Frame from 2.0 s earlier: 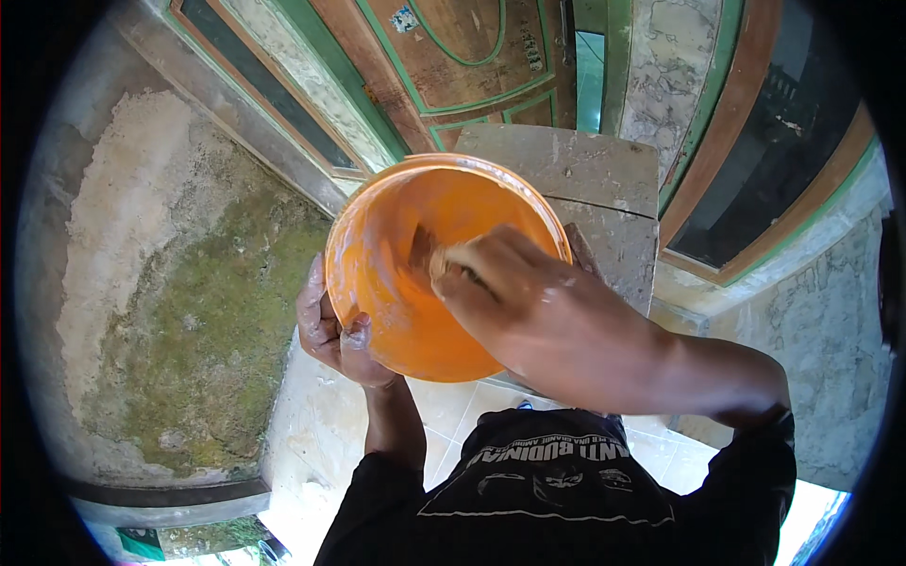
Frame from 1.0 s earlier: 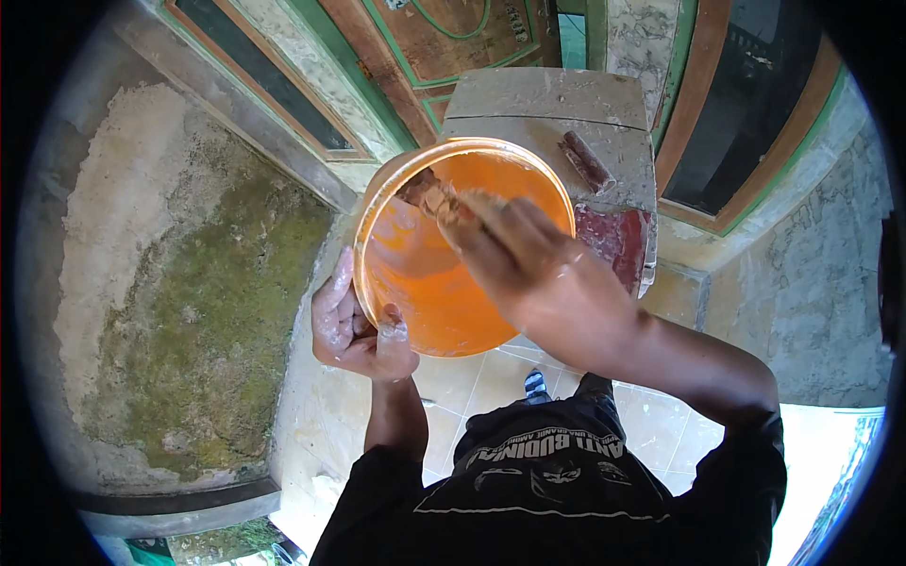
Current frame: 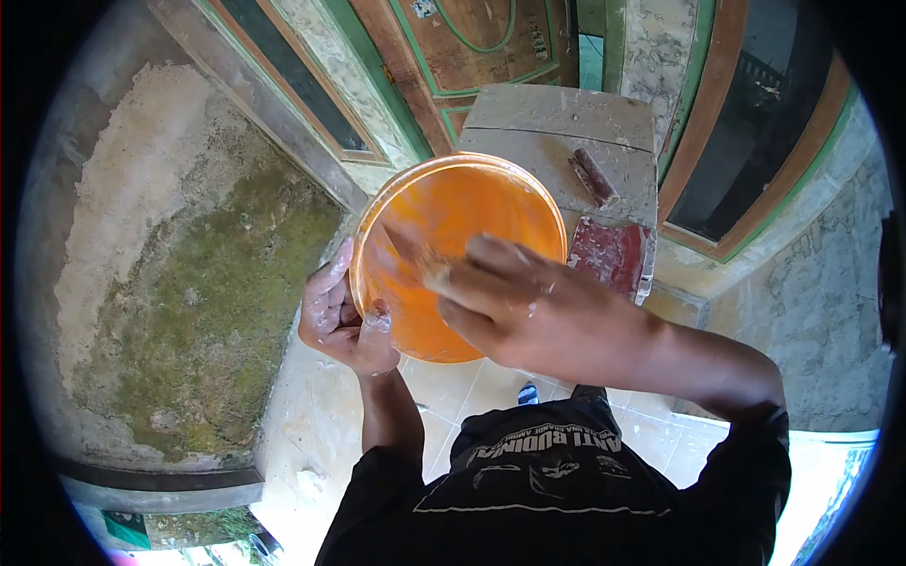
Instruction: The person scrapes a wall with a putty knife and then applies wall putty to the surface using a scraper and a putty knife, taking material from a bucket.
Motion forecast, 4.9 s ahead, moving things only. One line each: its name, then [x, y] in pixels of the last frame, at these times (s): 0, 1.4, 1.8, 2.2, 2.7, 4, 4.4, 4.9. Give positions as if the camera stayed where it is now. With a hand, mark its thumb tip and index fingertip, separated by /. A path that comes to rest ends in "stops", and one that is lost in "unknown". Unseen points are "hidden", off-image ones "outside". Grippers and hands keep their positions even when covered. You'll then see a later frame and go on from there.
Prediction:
orange plastic bucket: [459, 256] [428, 263] [416, 254] [419, 256] [428, 259] [419, 285] [418, 296] [402, 294]
metal putty knife: [428, 263] [409, 223] [397, 230] [429, 219] [397, 238] [390, 311] [383, 293] [362, 278]
left hand: [376, 296]/[338, 246] [361, 313]/[319, 270] [364, 307]/[322, 269] [372, 314]/[325, 282] [373, 320]/[330, 280] [341, 333]/[305, 286] [340, 342]/[303, 295] [327, 340]/[293, 297]
right hand: [496, 325]/[467, 300] [417, 270]/[410, 228] [424, 272]/[419, 215] [426, 249]/[453, 211] [432, 275]/[426, 218] [451, 358]/[416, 343] [442, 349]/[416, 332] [431, 339]/[404, 322]

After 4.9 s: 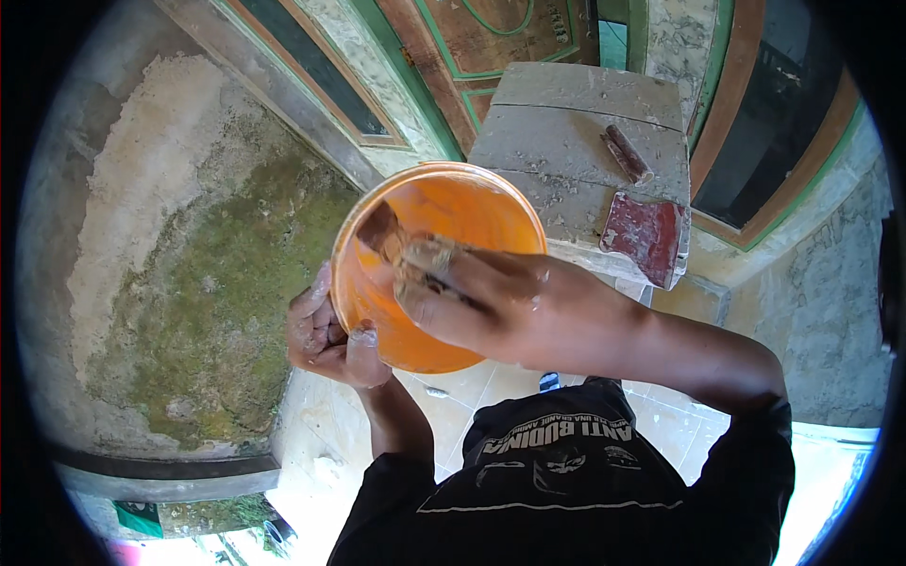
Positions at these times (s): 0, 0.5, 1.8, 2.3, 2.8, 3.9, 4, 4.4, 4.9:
orange plastic bucket: [439, 266] [434, 243] [389, 245] [504, 213] [668, 206] [762, 238] [764, 242] [778, 249] [794, 240]
metal putty knife: [398, 248] [414, 211] [414, 272] [468, 248] [548, 227] [647, 242] [645, 243] [671, 270] [648, 271]
left hand: [358, 315]/[319, 271] [359, 302]/[323, 260] [358, 315]/[321, 281] [414, 297]/[361, 253] [502, 307]/[420, 239] [619, 322]/[585, 271] [623, 322]/[591, 270] [644, 321]/[603, 271] [668, 323]/[619, 282]
right hand: [470, 314]/[444, 294] [473, 280]/[448, 242] [471, 312]/[438, 269] [511, 271]/[483, 224] [590, 280]/[591, 204] [668, 290]/[675, 253] [668, 289]/[673, 255] [688, 303]/[702, 291] [667, 313]/[677, 272]

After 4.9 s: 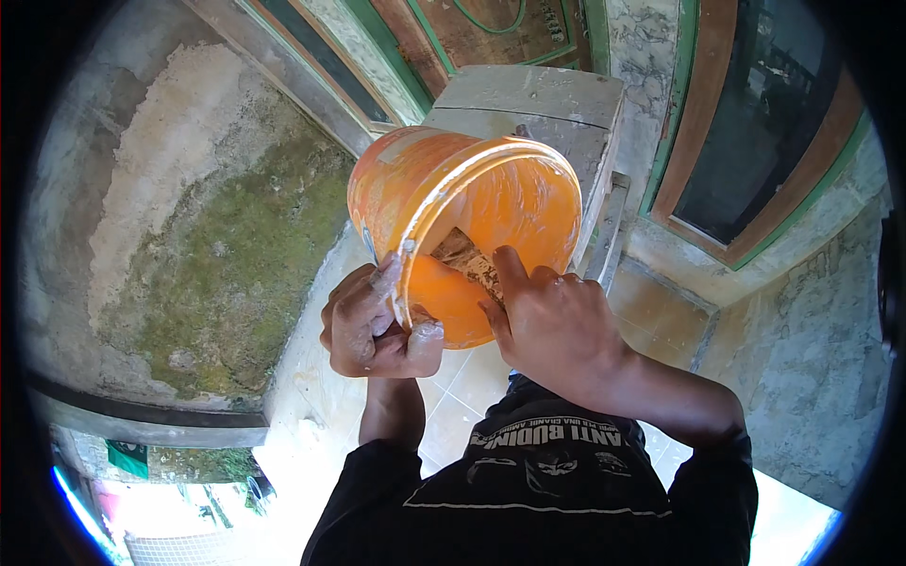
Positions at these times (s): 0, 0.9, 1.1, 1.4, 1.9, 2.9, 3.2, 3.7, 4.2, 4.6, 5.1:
orange plastic bucket: [466, 229] [427, 228] [415, 212] [409, 195] [390, 167] [396, 136] [413, 140] stops
metal putty knife: [473, 263] [492, 219] [502, 189] [492, 168] [457, 139] [448, 98] [437, 99] [432, 109] [431, 120] [441, 121] [445, 118]
wide red scraper: [558, 237] [558, 237] [558, 237] [558, 237] [558, 237] [558, 237] [558, 237] [558, 237] [544, 242] [521, 250] [439, 252]
left hand: [428, 307]/[371, 265] [373, 272]/[337, 224] [360, 243]/[330, 204] [359, 217]/[337, 182] [355, 186]/[333, 158] [356, 139]/[348, 123] [367, 120]/[365, 118] [484, 244]/[490, 289] [498, 234]/[516, 273] [496, 267]/[493, 264] [431, 292]/[435, 279]
right hand: [495, 306]/[512, 268] [551, 271]/[547, 218] [551, 239]/[551, 197] [537, 199]/[536, 174] [505, 156]/[512, 151] [478, 117]/[488, 101] [474, 129]/[473, 94] [473, 147]/[469, 108] [476, 150]/[468, 115] [483, 155]/[481, 115] [488, 151]/[483, 120]

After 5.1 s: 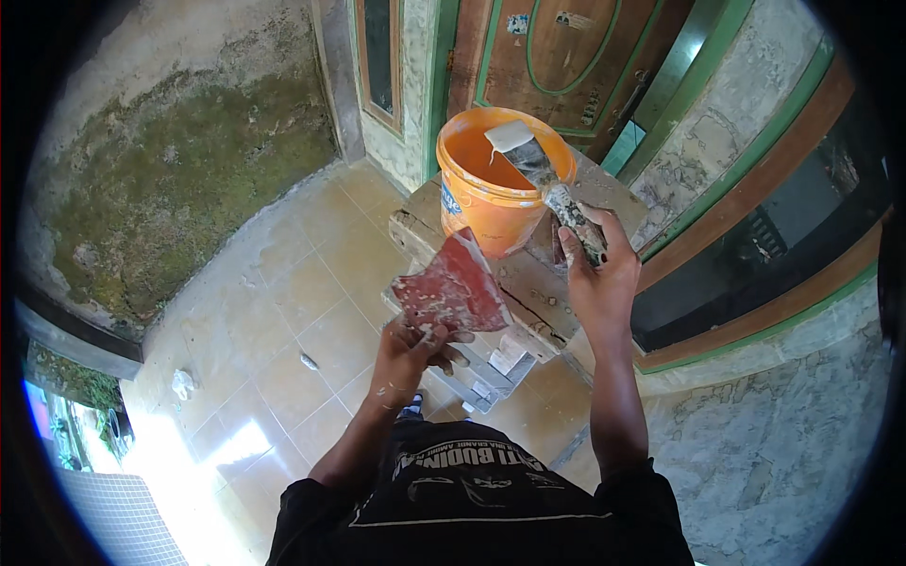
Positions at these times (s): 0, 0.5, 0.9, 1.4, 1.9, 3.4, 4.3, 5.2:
metal putty knife: [549, 188] [542, 203] [535, 209] [538, 203] [550, 213] [606, 297] [649, 360] [563, 438]
wide red scraper: [453, 290] [384, 259] [384, 228] [395, 218] [479, 261] [583, 346] [602, 397] [541, 355]
left hand: [446, 331]/[448, 317] [385, 303]/[387, 286] [370, 269]/[381, 257] [382, 256]/[393, 242] [442, 287]/[465, 294] [574, 392]/[575, 345] [589, 428]/[593, 400] [539, 380]/[565, 349]
right hand: [569, 238]/[581, 212] [567, 255]/[578, 229] [561, 262]/[574, 234] [565, 254]/[576, 225] [551, 280]/[570, 245] [569, 374]/[597, 345] [627, 416]/[596, 381] [594, 469]/[549, 472]

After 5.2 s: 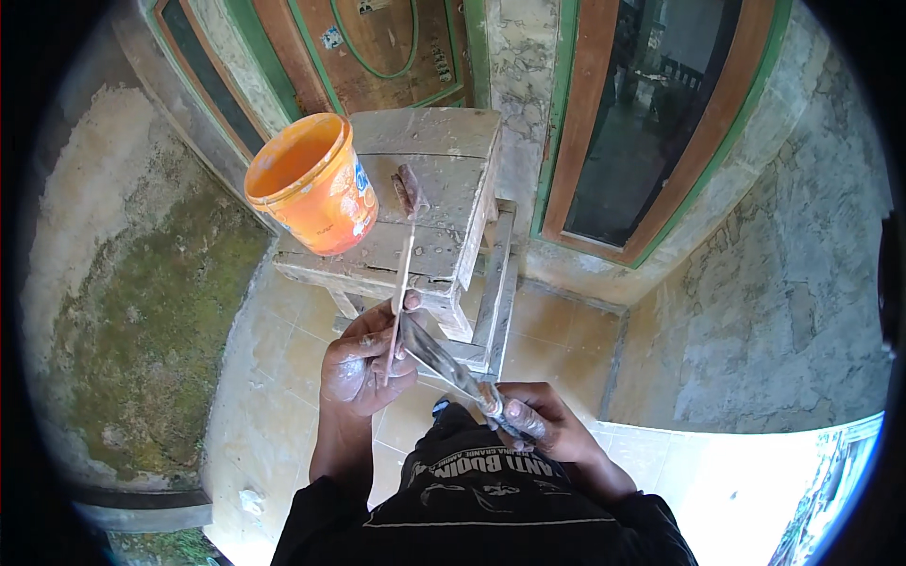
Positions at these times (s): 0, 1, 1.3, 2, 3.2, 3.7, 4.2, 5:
metal putty knife: [467, 382] [506, 324] [550, 325] [557, 355] [543, 426] [609, 405] [634, 398] [647, 402]
wide red scraper: [399, 308] [428, 321] [414, 303] [499, 310] [477, 319] [547, 400] [594, 371] [646, 334]
left hand: [380, 334]/[411, 291] [393, 342]/[397, 295] [387, 335]/[386, 293] [474, 338]/[478, 303] [452, 348]/[449, 295] [527, 401]/[551, 357] [568, 354]/[590, 330] [616, 378]/[617, 319]
right hand: [513, 403]/[487, 424] [535, 345]/[533, 313] [557, 346]/[561, 320] [578, 383]/[563, 395] [562, 469]/[541, 465] [619, 455]/[592, 454] [640, 429]/[658, 409] [668, 442]/[632, 451]

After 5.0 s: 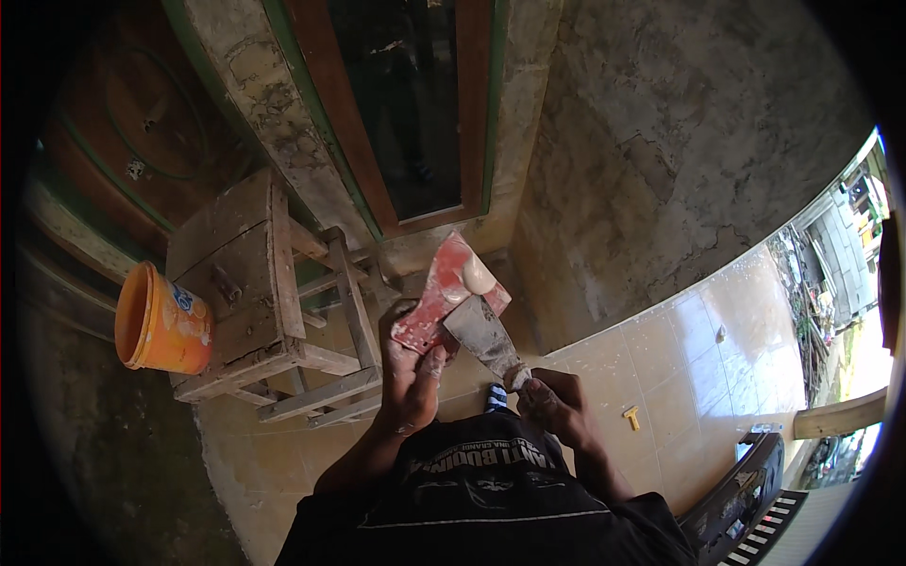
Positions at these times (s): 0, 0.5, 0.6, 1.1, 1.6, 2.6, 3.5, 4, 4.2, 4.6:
metal putty knife: [495, 351] [521, 315] [515, 315] [539, 336] [532, 370] [490, 396] [508, 392] [549, 314] [575, 303] [589, 283]
wide red scraper: [446, 296] [444, 328] [439, 339] [419, 326] [447, 310] [424, 405] [441, 342] [491, 325] [505, 274] [542, 217]
left hand: [439, 351]/[408, 300] [421, 359]/[415, 312] [411, 359]/[413, 316] [387, 342]/[392, 307] [439, 338]/[413, 295] [404, 401]/[414, 366] [418, 362]/[408, 323] [469, 314]/[476, 280] [478, 270]/[481, 241] [530, 236]/[517, 208]
right hand: [536, 377]/[516, 398] [547, 358]/[530, 347] [540, 358]/[542, 328] [572, 357]/[573, 336] [557, 400]/[538, 406] [515, 421]/[516, 410] [527, 425]/[510, 430] [568, 348]/[579, 324] [595, 331]/[603, 309] [615, 306]/[595, 320]

